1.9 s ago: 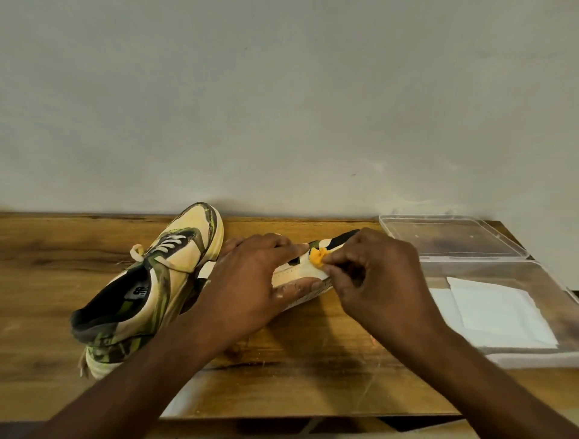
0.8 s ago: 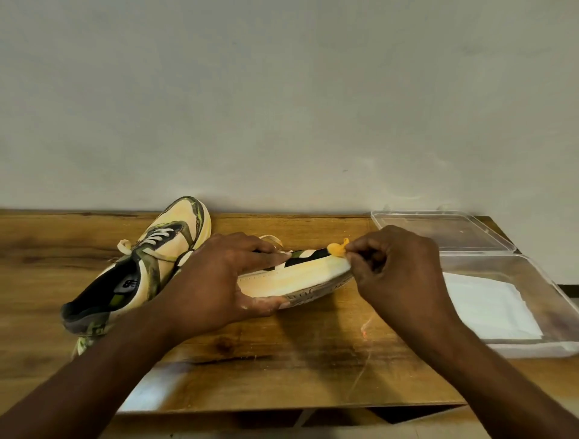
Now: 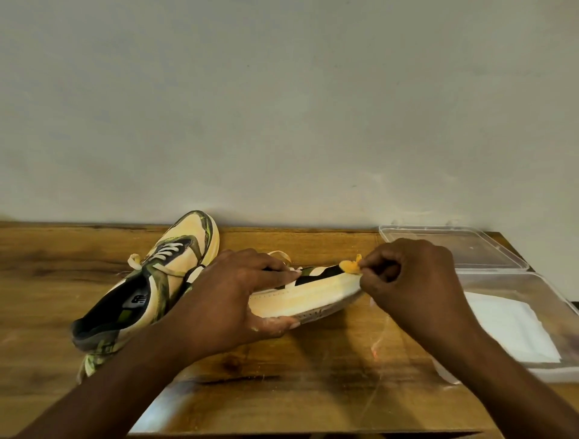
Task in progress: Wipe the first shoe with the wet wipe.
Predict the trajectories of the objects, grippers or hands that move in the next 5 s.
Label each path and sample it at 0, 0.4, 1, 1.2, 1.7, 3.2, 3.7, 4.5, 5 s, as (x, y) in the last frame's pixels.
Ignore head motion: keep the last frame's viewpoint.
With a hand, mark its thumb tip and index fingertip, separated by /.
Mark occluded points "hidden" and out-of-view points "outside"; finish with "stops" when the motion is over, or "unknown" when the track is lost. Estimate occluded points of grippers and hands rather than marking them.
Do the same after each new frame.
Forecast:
cream, green and black sneaker: (280, 290) (280, 290) (276, 290) (293, 292) (299, 265) (296, 260) (294, 259) (293, 260) (296, 263)
small yellow and white wipe wad: (351, 265) (354, 264) (328, 273) (355, 277) (355, 272) (339, 283) (331, 297) (338, 301) (363, 296)
left hand: (297, 325)/(301, 271) (295, 324)/(300, 271) (296, 324)/(302, 272) (299, 332)/(310, 281) (285, 282)/(307, 250) (332, 301)/(336, 263) (325, 305)/(335, 265) (325, 306)/(334, 265) (329, 303)/(335, 262)
right hand: (362, 275)/(356, 268) (365, 276)/(359, 267) (338, 295)/(331, 285) (365, 288)/(362, 284) (369, 282)/(363, 266) (354, 288)/(341, 282) (345, 308)/(331, 303) (352, 306)/(338, 304) (377, 299)/(363, 295)

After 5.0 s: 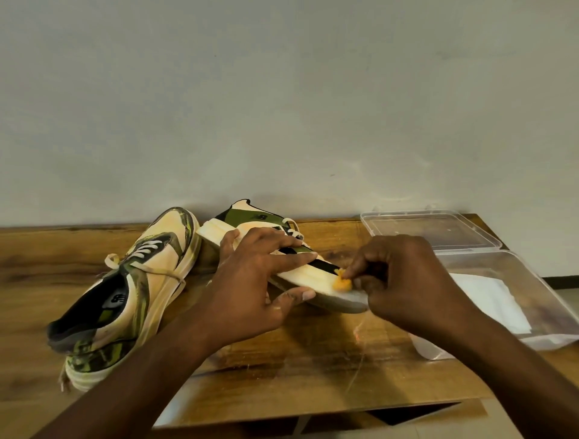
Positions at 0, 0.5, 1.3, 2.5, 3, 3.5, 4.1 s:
cream, green and black sneaker: (276, 253) (275, 253) (272, 271) (275, 261) (295, 236) (232, 229) (210, 232)
small yellow and white wipe wad: (342, 281) (332, 275) (363, 295) (368, 280) (337, 215) (268, 231) (223, 240)
left hand: (309, 290)/(315, 251) (310, 291)/(316, 253) (316, 340)/(308, 255) (312, 314)/(315, 262) (299, 270)/(290, 210) (244, 274)/(222, 218) (215, 288)/(196, 234)
right hand: (356, 283)/(342, 281) (344, 275)/(329, 273) (367, 299)/(361, 293) (370, 288)/(369, 280) (363, 228)/(369, 215) (282, 243)/(279, 224) (241, 248)/(230, 232)

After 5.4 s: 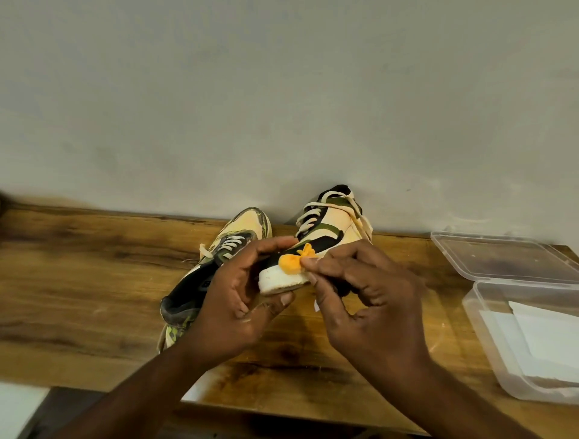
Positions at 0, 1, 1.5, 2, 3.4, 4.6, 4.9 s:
cream, green and black sneaker: (326, 235) (335, 255) (338, 257) (338, 258) (343, 257) (358, 260) (362, 258)
small yellow and white wipe wad: (295, 261) (322, 264) (323, 264) (338, 264) (304, 274) (333, 272) (356, 257)
left hand: (291, 289)/(283, 241) (287, 320)/(291, 268) (283, 320)/(295, 269) (275, 322)/(298, 266) (271, 306)/(297, 261) (320, 285)/(315, 253) (330, 274)/(321, 247)
right hand: (315, 274)/(312, 253) (333, 280)/(330, 265) (338, 276)/(333, 263) (352, 279)/(343, 266) (321, 290)/(316, 276) (346, 292)/(340, 276) (363, 275)/(359, 265)

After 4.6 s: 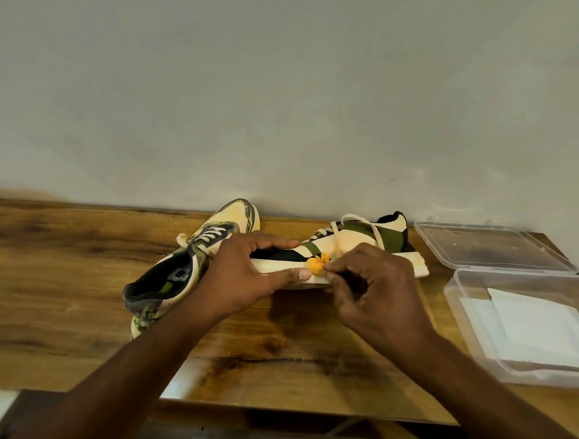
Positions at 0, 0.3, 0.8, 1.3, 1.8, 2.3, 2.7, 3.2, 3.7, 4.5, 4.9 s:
small yellow and white wipe wad: (318, 263) (341, 248) (322, 253) (324, 258) (325, 258) (352, 257) (333, 260) (364, 247) (393, 237) (365, 244) (363, 244)
left hand: (304, 277)/(299, 244) (314, 266)/(305, 239) (310, 265)/(304, 240) (310, 269)/(303, 243) (311, 268)/(304, 241) (314, 268)/(304, 241) (313, 269)/(308, 243) (308, 266)/(305, 240) (320, 253)/(310, 224) (330, 260)/(310, 231) (332, 259)/(311, 232)
right hand: (330, 284)/(324, 268) (347, 266)/(344, 255) (330, 270)/(327, 262) (331, 270)/(329, 265) (334, 272)/(331, 263) (357, 268)/(355, 262) (337, 278)/(335, 268) (372, 263)/(369, 248) (397, 252)/(394, 240) (369, 262)/(363, 252) (361, 261)/(358, 253)

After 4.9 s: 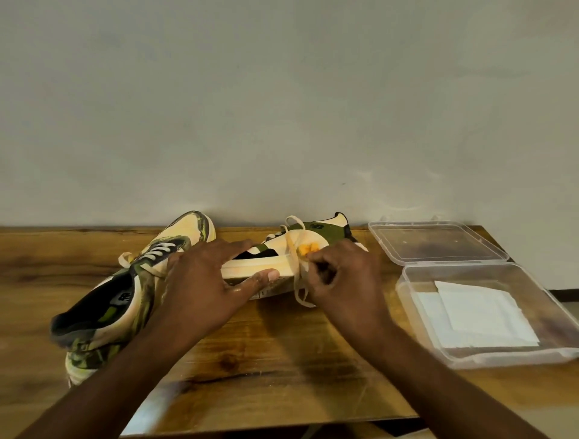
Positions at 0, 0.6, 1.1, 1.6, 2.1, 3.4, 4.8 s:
small yellow and white wipe wad: (308, 250) (306, 249) (300, 249) (293, 250) (290, 251) (275, 252) (366, 248)
left hand: (273, 268)/(257, 241) (273, 266)/(257, 241) (275, 267)/(257, 241) (275, 266)/(257, 240) (275, 266)/(258, 240) (268, 266)/(258, 240) (264, 287)/(256, 246)
right hand: (307, 267)/(303, 259) (303, 268)/(301, 265) (296, 271)/(292, 268) (290, 272)/(286, 267) (286, 274)/(283, 265) (282, 277)/(275, 265) (372, 253)/(372, 247)

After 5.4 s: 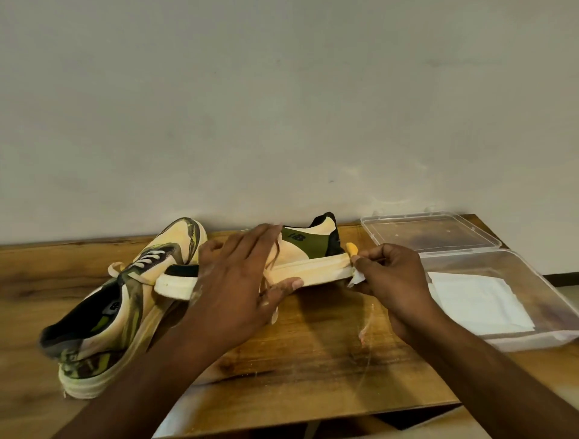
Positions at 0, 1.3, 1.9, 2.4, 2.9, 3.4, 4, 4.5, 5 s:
cream, green and black sneaker: (267, 261) (268, 231) (268, 238) (271, 249) (268, 269) (279, 279) (284, 286) (278, 292) (290, 284)
small yellow and white wipe wad: (352, 251) (289, 257) (283, 265) (278, 274) (297, 257) (313, 247) (318, 236) (309, 236) (326, 237)
left hand: (298, 274)/(278, 225) (274, 233)/(274, 207) (275, 238)/(272, 215) (284, 247)/(279, 225) (283, 251)/(294, 237) (284, 253)/(307, 247) (278, 259)/(300, 246) (277, 264)/(298, 252) (280, 261)/(302, 249)
right hand: (353, 258)/(355, 257) (313, 264)/(316, 242) (306, 269)/(303, 248) (297, 277)/(293, 259) (311, 262)/(311, 244) (324, 247)/(321, 236) (323, 242)/(320, 228) (323, 238)/(314, 229) (335, 238)/(331, 226)

